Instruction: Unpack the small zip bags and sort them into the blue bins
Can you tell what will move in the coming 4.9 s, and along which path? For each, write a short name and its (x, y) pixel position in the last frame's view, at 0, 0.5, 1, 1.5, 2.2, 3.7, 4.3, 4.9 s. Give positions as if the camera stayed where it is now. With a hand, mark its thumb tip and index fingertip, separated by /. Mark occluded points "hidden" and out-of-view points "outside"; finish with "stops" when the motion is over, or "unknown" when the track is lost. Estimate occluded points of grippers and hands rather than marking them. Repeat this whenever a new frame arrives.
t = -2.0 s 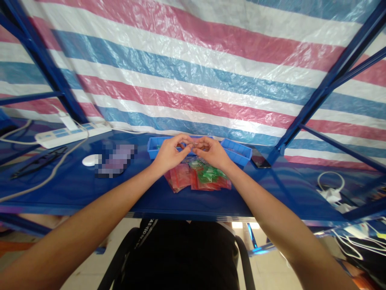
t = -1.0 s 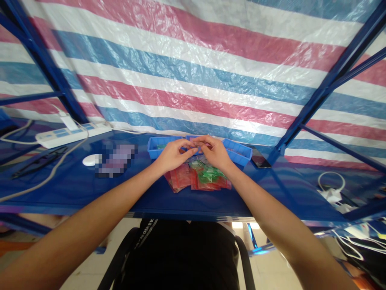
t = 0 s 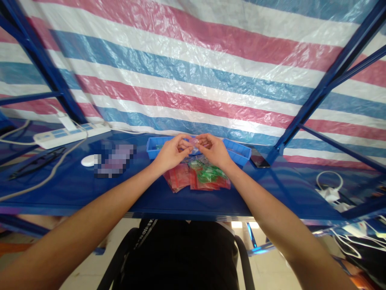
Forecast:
small zip bag with green parts: hidden (195, 163) (193, 162) (191, 144) (189, 144) (192, 143) (194, 145) (191, 140)
left hand: (193, 150)/(192, 140) (202, 170)/(206, 161) (195, 165)/(201, 164) (191, 145)/(192, 143) (195, 148)/(193, 137) (193, 146)/(194, 142) (198, 155)/(199, 139) (194, 145)/(194, 143)
right hand: (197, 146)/(196, 140) (209, 144)/(205, 143) (201, 146)/(201, 145) (193, 149)/(192, 144) (195, 146)/(197, 141) (198, 139)/(195, 144) (199, 142)/(199, 138) (199, 137)/(198, 143)

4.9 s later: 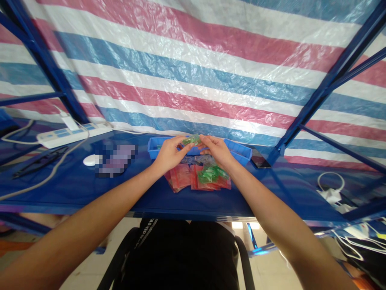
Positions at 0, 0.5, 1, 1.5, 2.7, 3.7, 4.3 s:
small zip bag with green parts: (192, 140) (197, 143) (193, 143) (179, 136) hidden hidden hidden
pink zip bag with small metal part: hidden hidden hidden hidden (195, 179) (197, 171) (195, 156)
left hand: (195, 145)/(195, 143) (199, 156)/(201, 137) (194, 146)/(194, 142) (179, 141)/(181, 138) (187, 146)/(188, 147) (192, 148)/(193, 151) (198, 156)/(199, 151)
right hand: (200, 137)/(198, 143) (199, 142)/(202, 138) (200, 137)/(199, 142) (199, 138)/(200, 143) (186, 179)/(187, 167) (189, 163)/(189, 162) (200, 139)/(202, 140)

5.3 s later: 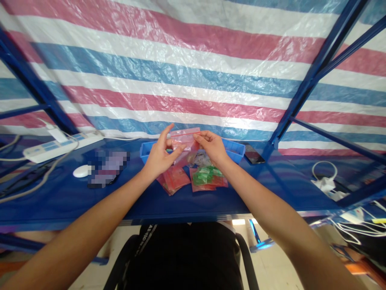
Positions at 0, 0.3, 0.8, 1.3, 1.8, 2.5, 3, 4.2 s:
pink zip bag with small metal part: (185, 140) (188, 139) (178, 135) (180, 143) (179, 145) (190, 137) (188, 143) (188, 136)
left hand: (185, 147)/(173, 125) (188, 152)/(186, 139) (179, 142)/(176, 138) (181, 142)/(177, 135) (181, 142)/(173, 125) (192, 156)/(189, 139) (182, 145)/(183, 143) (180, 144)/(174, 127)
right hand: (194, 135)/(196, 137) (197, 133)/(199, 137) (188, 142)/(188, 136) (190, 140)/(189, 140) (187, 145)/(189, 139) (198, 133)/(200, 130) (195, 132)/(190, 143) (196, 134)/(197, 135)

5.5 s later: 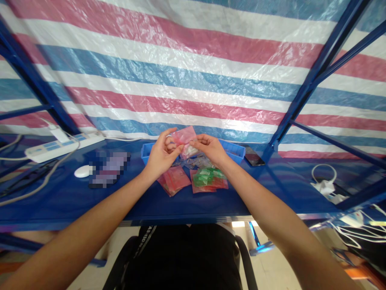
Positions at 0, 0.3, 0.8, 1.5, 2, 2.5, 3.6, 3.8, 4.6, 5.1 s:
pink zip bag with small metal part: (185, 140) (210, 131) (227, 139) (206, 129) (192, 143) stops
small clear zip bag: hidden hidden hidden hidden hidden hidden (189, 157) (186, 152) (184, 149) (184, 149)
left hand: (184, 148)/(177, 130) (186, 153)/(186, 141) (189, 161)/(192, 157) (191, 163)/(195, 162) (191, 164)/(194, 163) (190, 164)/(194, 164) (184, 158)/(188, 156) (184, 153)/(184, 150) (185, 153)/(185, 142) (185, 154)/(185, 143)
right hand: (193, 144)/(193, 140) (214, 130)/(217, 126) (233, 133)/(233, 132) (211, 136)/(212, 126) (201, 148)/(196, 148) (195, 152)/(194, 151) (189, 153)/(186, 150) (186, 156)/(184, 150) (188, 152)/(186, 147) (186, 155)/(185, 146)

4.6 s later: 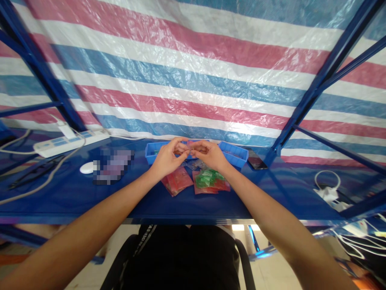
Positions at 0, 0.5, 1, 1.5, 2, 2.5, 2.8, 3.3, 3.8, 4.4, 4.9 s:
left hand: (189, 154)/(189, 142) (189, 154)/(190, 144) (190, 154)/(190, 143) (191, 155)/(191, 142) (188, 158)/(190, 143) (189, 155)/(190, 142) (191, 157)/(193, 147) (186, 151)/(188, 149) (183, 154)/(187, 153) (188, 155)/(189, 157) (187, 153)/(190, 144)
right hand: (192, 153)/(190, 148) (190, 156)/(190, 147) (193, 155)/(192, 146) (191, 156)/(192, 149) (190, 156)/(190, 151) (194, 152)/(191, 145) (194, 146)/(194, 143) (190, 152)/(189, 152) (190, 158)/(190, 159) (193, 156)/(188, 153) (199, 150)/(197, 150)

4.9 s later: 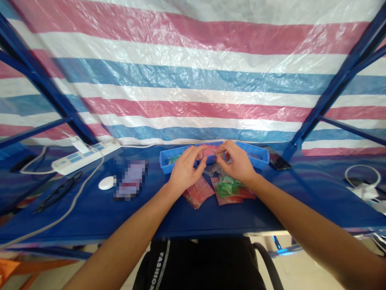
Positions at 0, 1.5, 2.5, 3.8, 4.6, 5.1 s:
small clear zip bag: (212, 155) (234, 152) (241, 150) hidden (250, 156) (250, 156)
left hand: (207, 161)/(209, 150) (211, 167)/(215, 167) (213, 173)/(217, 168) (214, 171)/(218, 168) (213, 175)/(213, 165) (214, 176)/(216, 163)
right hand: (219, 156)/(217, 156) (236, 154)/(231, 152) (240, 149)/(236, 147) (228, 162)/(223, 163) (219, 176)/(215, 162) (221, 175)/(215, 162)

